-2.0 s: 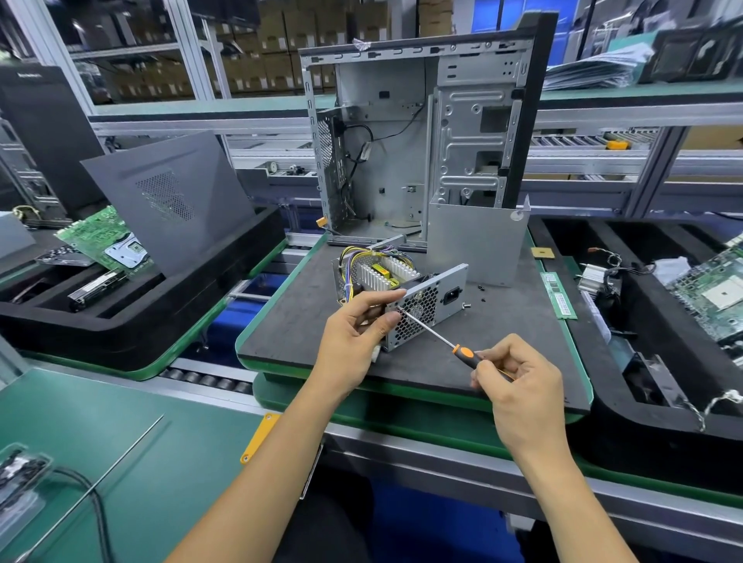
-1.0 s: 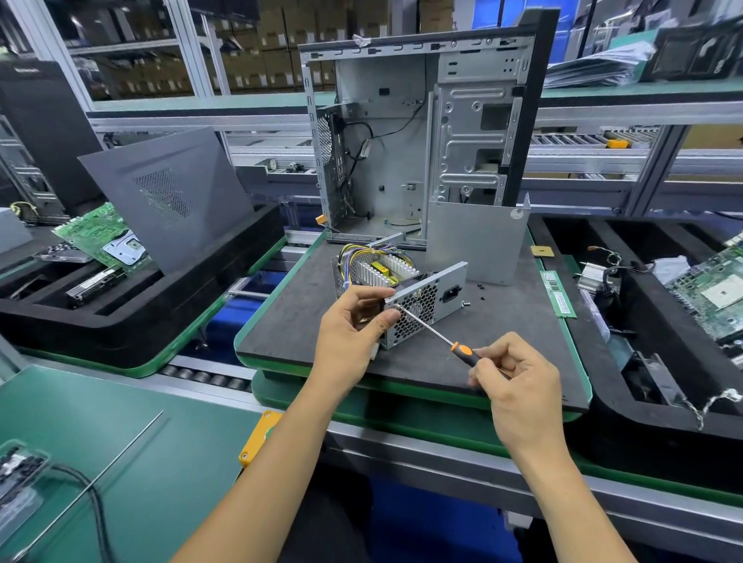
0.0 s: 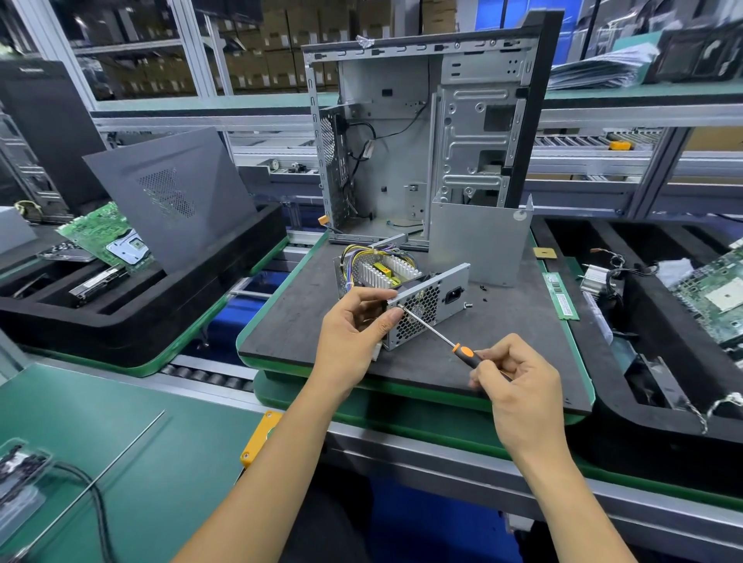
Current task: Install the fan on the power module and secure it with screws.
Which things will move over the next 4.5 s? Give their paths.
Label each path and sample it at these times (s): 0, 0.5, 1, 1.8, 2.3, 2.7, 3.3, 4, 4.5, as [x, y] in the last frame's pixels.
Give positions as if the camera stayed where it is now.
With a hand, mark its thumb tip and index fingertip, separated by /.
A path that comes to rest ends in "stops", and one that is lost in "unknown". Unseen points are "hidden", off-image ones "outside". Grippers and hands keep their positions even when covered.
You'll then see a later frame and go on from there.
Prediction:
right hand: [480, 366]/[477, 368] [475, 367]/[474, 367] [469, 365]/[477, 371] [473, 357]/[478, 357] [482, 352]/[480, 345] [485, 354]/[478, 347] [476, 355]/[480, 347] [481, 354]/[481, 364] [477, 350]/[477, 363]

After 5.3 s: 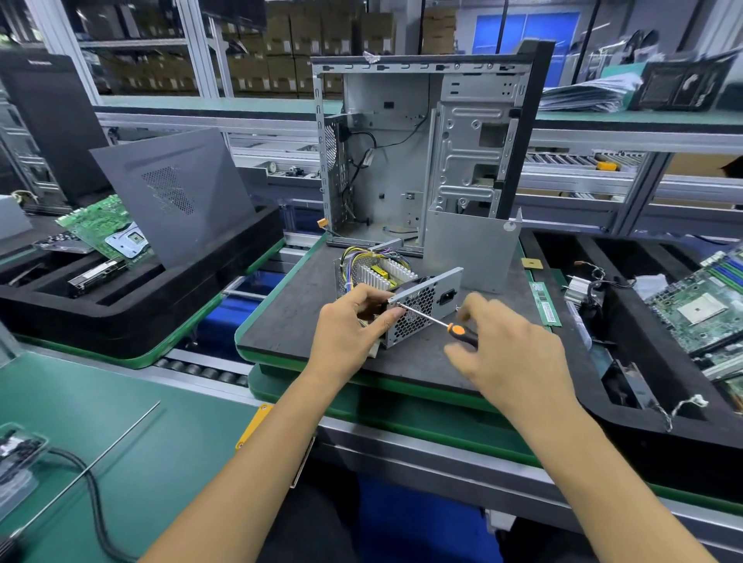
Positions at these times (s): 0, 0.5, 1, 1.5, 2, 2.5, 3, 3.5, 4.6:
right hand: [461, 338]/[476, 324] [459, 333]/[474, 320] [469, 327]/[484, 339] [467, 351]/[477, 341] [462, 345]/[465, 332] [457, 342]/[466, 331] [461, 340]/[471, 341] [453, 344]/[461, 327] [451, 345]/[465, 335]

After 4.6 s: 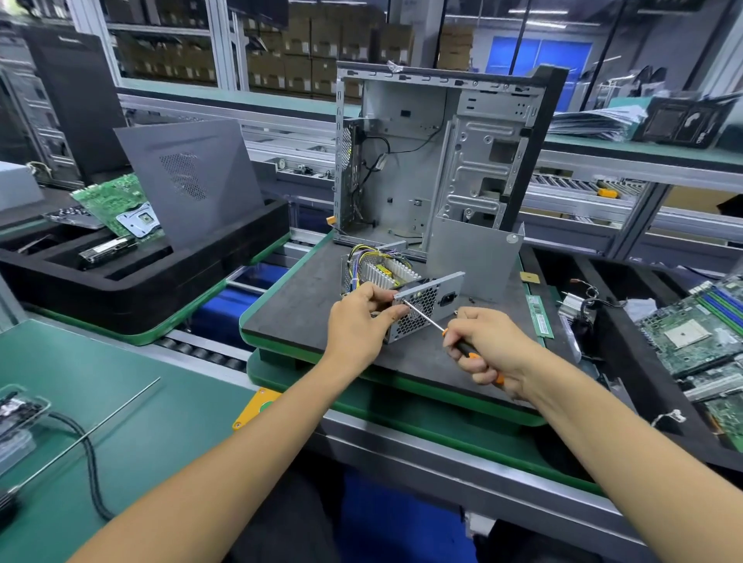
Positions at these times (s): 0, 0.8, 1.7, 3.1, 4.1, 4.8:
orange and black screwdriver: [453, 338] [459, 337] [454, 322] [447, 328] [451, 329] [505, 319]
left hand: [406, 310]/[396, 303] [411, 317]/[414, 310] [415, 310]/[421, 306] [422, 308]/[419, 289] [410, 313]/[412, 306] [423, 298]/[434, 278]
right hand: [449, 344]/[463, 335] [451, 338]/[460, 336] [460, 325]/[474, 327] [452, 336]/[461, 340] [451, 334]/[468, 325] [508, 320]/[531, 322]

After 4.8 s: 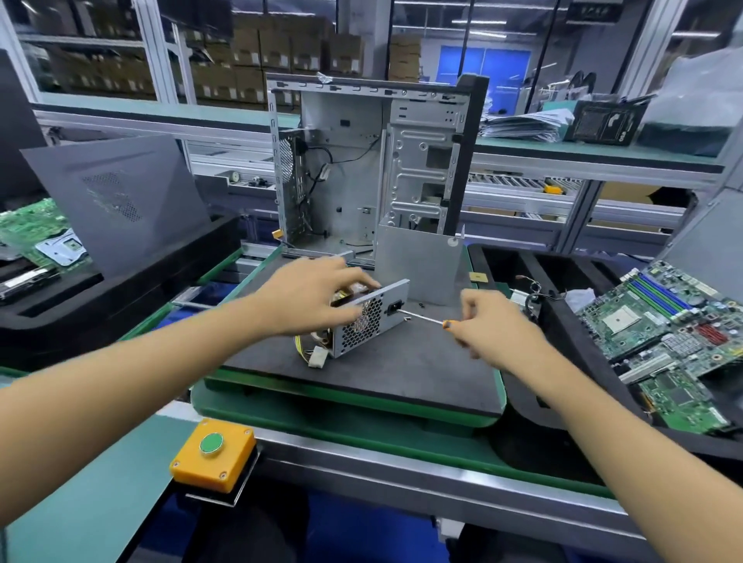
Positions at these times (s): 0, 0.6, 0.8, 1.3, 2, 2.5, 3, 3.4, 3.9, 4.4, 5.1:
orange and black screwdriver: [447, 324] [474, 325] [473, 327] [478, 299] [477, 302] [479, 308] [468, 291] [463, 290] [461, 292] [462, 293] [460, 299]
open metal power supply module: [352, 309] [369, 309] stops
small silver screw: [407, 319] [407, 319] [407, 319] [407, 319] [407, 319] [413, 295] [419, 273] [415, 273] stops
left hand: [365, 310]/[376, 288] [412, 323]/[412, 306] [410, 324]/[411, 311] [426, 281]/[421, 274] [396, 335]/[411, 313] [399, 338]/[401, 325] [403, 288]/[406, 281] [407, 285]/[408, 281] [408, 282]/[405, 278] [408, 283]/[407, 282] [395, 270]/[411, 252]
right hand: [451, 324]/[471, 325] [485, 325]/[496, 321] [482, 326]/[493, 324] [484, 300]/[503, 302] [482, 302]/[501, 304] [484, 307]/[503, 308] [465, 289]/[492, 294] [461, 290]/[487, 295] [461, 291]/[486, 294] [464, 295]/[488, 296] [460, 303]/[485, 306]

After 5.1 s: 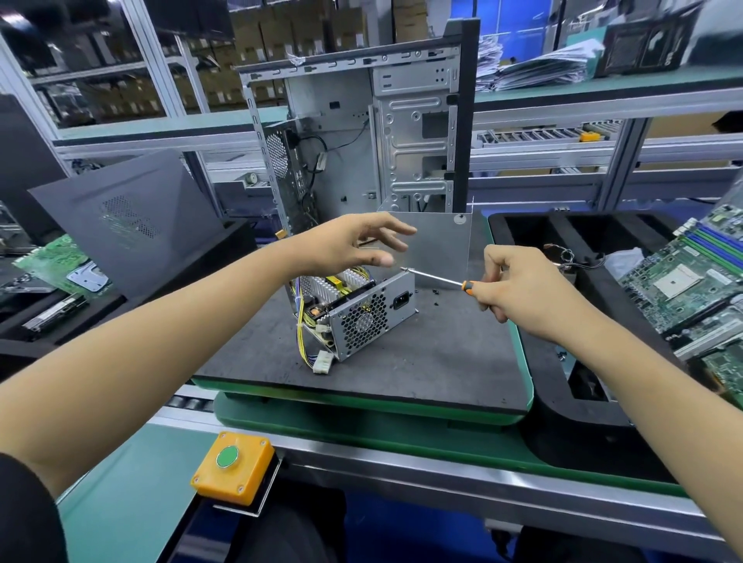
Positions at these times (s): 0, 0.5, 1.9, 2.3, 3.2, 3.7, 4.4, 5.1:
orange and black screwdriver: [467, 286] [456, 304] [434, 308] [437, 307] [442, 310] [444, 305] [441, 298] [439, 297]
small silver screw: [404, 268] [392, 285] [380, 297] [382, 296] hidden hidden hidden hidden
left hand: [393, 260]/[409, 238] [379, 270]/[379, 269] [384, 299]/[386, 288] [380, 301]/[388, 293] [394, 297]/[387, 288] [394, 299]/[382, 283] [383, 281]/[379, 272] [380, 285]/[379, 278]
right hand: [468, 289]/[495, 290] [453, 303]/[477, 308] [438, 308]/[462, 310] [439, 307]/[463, 310] [446, 310]/[471, 311] [445, 302]/[472, 304] [447, 294]/[463, 289] [448, 294]/[459, 288]

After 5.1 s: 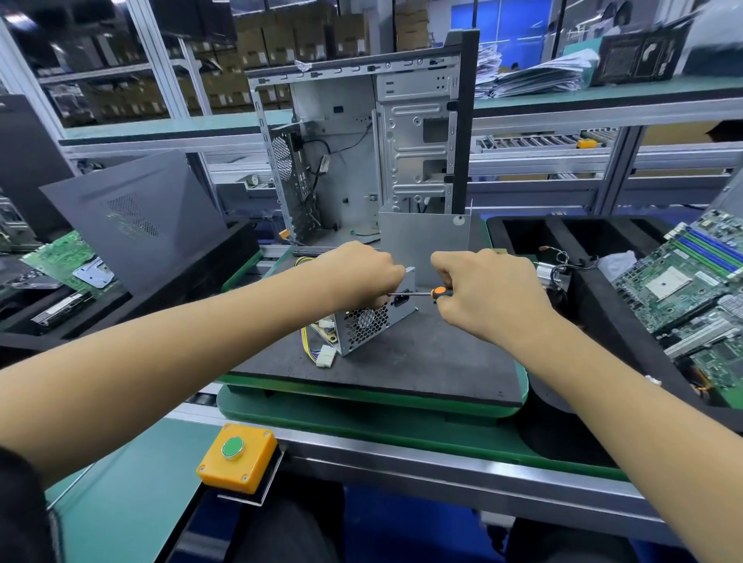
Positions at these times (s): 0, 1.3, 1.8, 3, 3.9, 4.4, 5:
orange and black screwdriver: [439, 294] [444, 294] [441, 293] [440, 305] [436, 317] stops
left hand: [382, 283]/[381, 276] [381, 301]/[383, 279] [386, 295]/[383, 283] [384, 294]/[389, 287] [385, 289]/[389, 281] [384, 293]/[387, 285] [389, 286]/[390, 280]
right hand: [448, 291]/[458, 284] [452, 291]/[464, 284] [450, 293]/[462, 286] [444, 301]/[466, 304] [437, 318]/[456, 317] [437, 320]/[454, 316] [447, 321]/[463, 323]

